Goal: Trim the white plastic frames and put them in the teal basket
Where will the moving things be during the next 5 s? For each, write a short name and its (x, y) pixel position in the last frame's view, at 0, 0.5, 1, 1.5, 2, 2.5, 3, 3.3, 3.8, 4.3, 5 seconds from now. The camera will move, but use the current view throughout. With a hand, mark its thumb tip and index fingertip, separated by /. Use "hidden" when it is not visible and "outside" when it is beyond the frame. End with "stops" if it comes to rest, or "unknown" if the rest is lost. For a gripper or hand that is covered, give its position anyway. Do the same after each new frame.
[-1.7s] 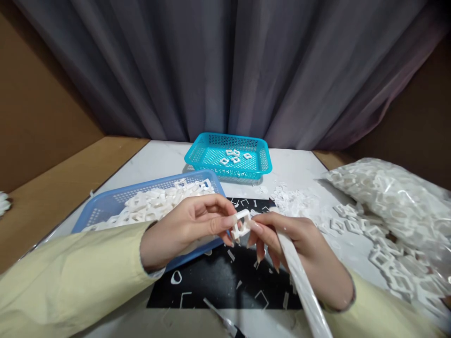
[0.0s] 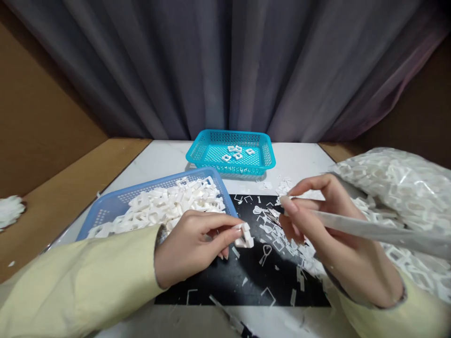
white plastic frame: (244, 236) (243, 246) (241, 246) (241, 243) (240, 242) (241, 242) (246, 247) (243, 241) (242, 243) (240, 247) (240, 232)
white-handled craft knife: (356, 227) (345, 229) (322, 249) (308, 233) (306, 236) (309, 244) (282, 294) (336, 232) (319, 270) (304, 280) (316, 242)
left hand: (243, 231)/(249, 233) (246, 242)/(241, 263) (241, 241)/(237, 260) (241, 238)/(234, 259) (241, 237)/(235, 259) (242, 237)/(233, 261) (243, 241)/(238, 267) (240, 234)/(246, 239) (237, 234)/(245, 235) (239, 236)/(233, 264) (242, 230)/(240, 240)
right hand: (287, 205)/(294, 199) (278, 224)/(282, 227) (255, 237)/(278, 257) (253, 226)/(279, 247) (253, 230)/(282, 247) (253, 229)/(272, 249) (257, 235)/(249, 239) (275, 212)/(278, 213) (271, 251)/(281, 270) (263, 256)/(256, 265) (262, 238)/(282, 250)

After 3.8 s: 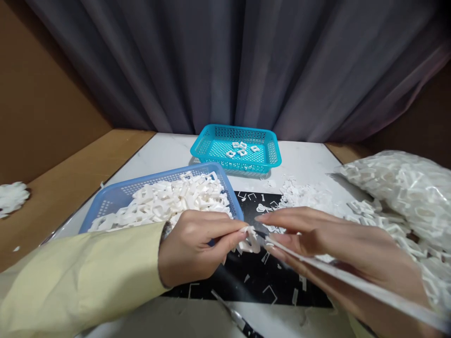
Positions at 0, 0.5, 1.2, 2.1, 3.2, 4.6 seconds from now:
white plastic frame: (248, 240) (246, 244) (246, 229) (249, 220) (238, 226) (235, 226)
white-handled craft knife: (335, 273) (316, 283) (330, 244) (323, 248) (324, 261) (310, 267)
left hand: (244, 231)/(251, 233) (245, 234)/(239, 261) (249, 227)/(246, 238) (252, 215)/(247, 216) (250, 210)/(237, 222) (248, 213)/(236, 223)
right hand: (282, 250)/(293, 271) (271, 255)/(265, 263) (271, 237)/(291, 250) (265, 237)/(264, 241) (264, 238)/(263, 246) (264, 235)/(271, 253)

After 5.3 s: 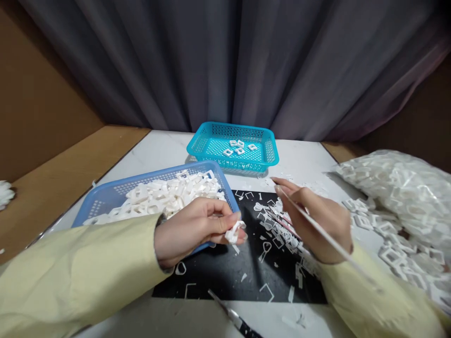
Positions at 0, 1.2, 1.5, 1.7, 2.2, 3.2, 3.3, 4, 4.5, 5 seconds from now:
white plastic frame: (235, 232) (230, 230) (229, 230) (229, 229) (228, 228) (229, 234) (229, 235) (230, 245) (228, 250) (228, 251)
white-handled craft knife: (321, 231) (305, 276) (302, 276) (302, 276) (267, 289) (299, 238) (297, 237) (330, 252) (310, 257) (309, 257)
red-handled thread snips: (281, 221) (281, 221) (281, 221) (281, 221) (281, 221) (282, 221) (281, 222) (272, 236) (255, 242) (254, 243)
left hand: (247, 220)/(234, 229) (242, 219)/(235, 229) (242, 218)/(235, 227) (243, 217)/(236, 228) (242, 211)/(234, 224) (244, 220)/(235, 233) (243, 221)/(236, 236) (248, 233)/(245, 245) (247, 240)/(241, 252) (247, 240)/(242, 253)
right hand: (281, 201)/(283, 211) (266, 250)/(271, 267) (265, 249)/(267, 262) (268, 251)/(267, 262) (256, 257)/(249, 258) (282, 228)/(287, 226) (282, 226)/(285, 225) (281, 246)/(275, 224) (266, 251)/(254, 230) (267, 252)/(254, 233)

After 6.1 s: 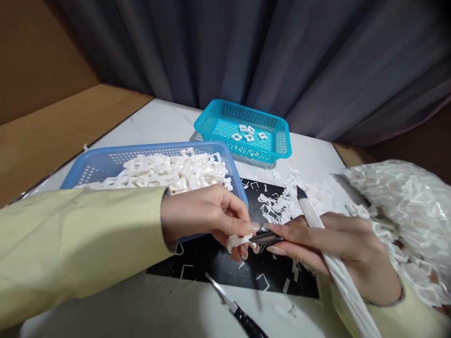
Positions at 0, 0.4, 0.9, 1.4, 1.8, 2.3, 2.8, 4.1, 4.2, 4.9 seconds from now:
white plastic frame: (241, 241) (241, 240) (240, 241) (239, 241) (239, 240) (238, 238) (238, 236) (263, 228) (268, 227) (268, 222)
white-handled craft knife: (333, 260) (332, 260) (326, 258) (324, 258) (321, 258) (318, 260) (315, 261) (328, 256) (332, 256) (350, 242)
red-handled thread snips: (273, 238) (273, 237) (270, 237) (269, 237) (267, 238) (265, 238) (263, 238) (290, 223) (296, 221) (304, 207)
left hand: (262, 235)/(255, 245) (263, 231)/(253, 242) (265, 233)/(255, 243) (266, 234)/(250, 244) (266, 235)/(249, 244) (265, 232)/(250, 241) (259, 232)/(250, 238) (273, 192)/(274, 223) (274, 197)/(272, 209) (270, 220)/(270, 218)
right hand: (283, 253)/(273, 227) (282, 249)/(271, 224) (278, 249)/(266, 228) (277, 250)/(265, 229) (276, 248)/(264, 230) (275, 250)/(264, 232) (274, 248)/(265, 232) (274, 233)/(277, 228) (277, 230)/(282, 227) (278, 222)/(276, 231)

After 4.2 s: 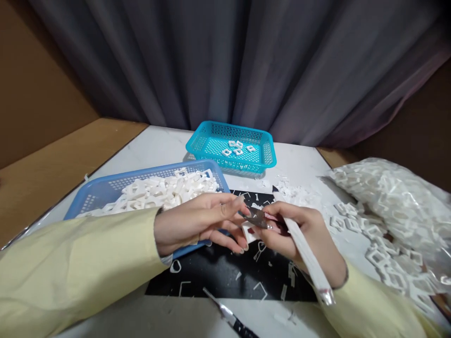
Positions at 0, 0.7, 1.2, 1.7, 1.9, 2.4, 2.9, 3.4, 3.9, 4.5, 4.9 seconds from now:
white plastic frame: (250, 232) (249, 227) (248, 230) (246, 214) (242, 205) (243, 215) (243, 223) (244, 224) stops
white-handled craft knife: (304, 252) (314, 237) (292, 228) (282, 220) (303, 212) (324, 251) (319, 248) (316, 250) stops
red-handled thread snips: (271, 223) (270, 211) (263, 209) (261, 204) (273, 191) (274, 210) (269, 217) (269, 218) stops
left hand: (249, 205)/(253, 216) (250, 225)/(251, 224) (250, 227)/(260, 231) (246, 215)/(254, 206) (240, 211)/(248, 201) (245, 209)/(251, 205) (241, 217)/(249, 217) (243, 218)/(250, 221) (244, 219)/(250, 228) (245, 221)/(245, 242) (247, 222)/(246, 237)
right hand: (260, 235)/(264, 231) (256, 226)/(257, 235) (250, 227)/(261, 229) (251, 215)/(253, 214) (274, 193)/(263, 201) (267, 221)/(265, 205) (269, 229)/(266, 213) (271, 229)/(267, 211) (271, 232)/(268, 212) stops

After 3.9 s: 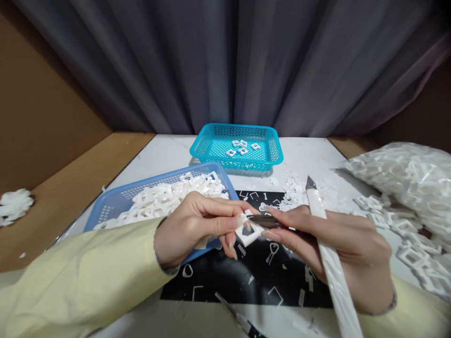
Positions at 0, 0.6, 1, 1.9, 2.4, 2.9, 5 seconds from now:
white plastic frame: (247, 230) (247, 232) (246, 232) (251, 232) (252, 231) (251, 228) (243, 147)
white-handled craft knife: (329, 255) (327, 256) (326, 257) (387, 232) (354, 231) (332, 232) hidden
left hand: (247, 223)/(254, 232) (248, 224)/(248, 248) (250, 226)/(250, 242) (248, 227)/(255, 241) (253, 225)/(260, 229) (252, 223)/(251, 240) (244, 150)/(249, 149)
right hand: (277, 236)/(271, 215) (276, 239)/(269, 217) (276, 237)/(270, 214) (300, 218)/(290, 206) (280, 227)/(292, 238) (270, 226)/(286, 243) unknown

